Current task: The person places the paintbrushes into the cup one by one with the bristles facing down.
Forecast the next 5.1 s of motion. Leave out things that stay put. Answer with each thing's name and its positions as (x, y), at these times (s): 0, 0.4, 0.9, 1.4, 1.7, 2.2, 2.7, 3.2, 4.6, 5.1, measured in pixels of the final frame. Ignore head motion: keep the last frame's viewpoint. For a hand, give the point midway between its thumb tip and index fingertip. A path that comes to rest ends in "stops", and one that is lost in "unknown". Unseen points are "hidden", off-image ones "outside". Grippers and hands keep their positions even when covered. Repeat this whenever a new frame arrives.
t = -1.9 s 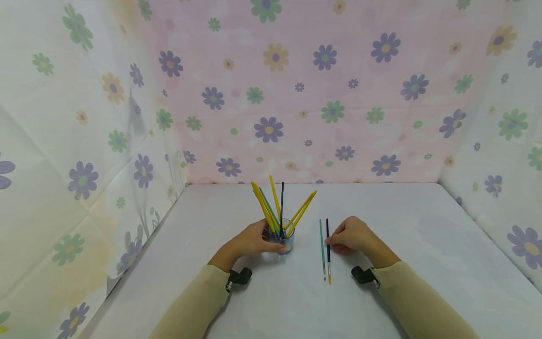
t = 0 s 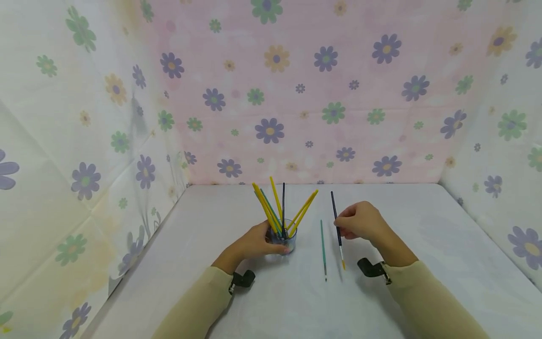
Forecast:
black paintbrush with golden bristles: (338, 231) (333, 217) (320, 206) (307, 220) (304, 223) stops
right hand: (330, 221) (327, 211) (314, 206) (302, 221) (299, 226) (301, 225) (308, 232) (316, 239) (325, 247) (326, 246)

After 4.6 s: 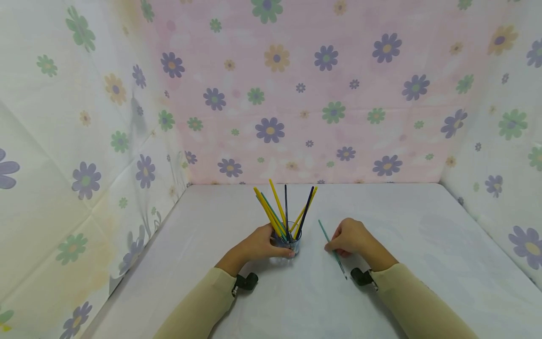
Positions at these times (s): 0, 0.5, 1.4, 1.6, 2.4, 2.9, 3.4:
thin teal paintbrush: (333, 250) (333, 249) (333, 231) (330, 224) (316, 206) (303, 221) (302, 225)
right hand: (325, 246) (327, 245) (325, 227) (324, 221) (309, 208) (297, 222) (295, 230)

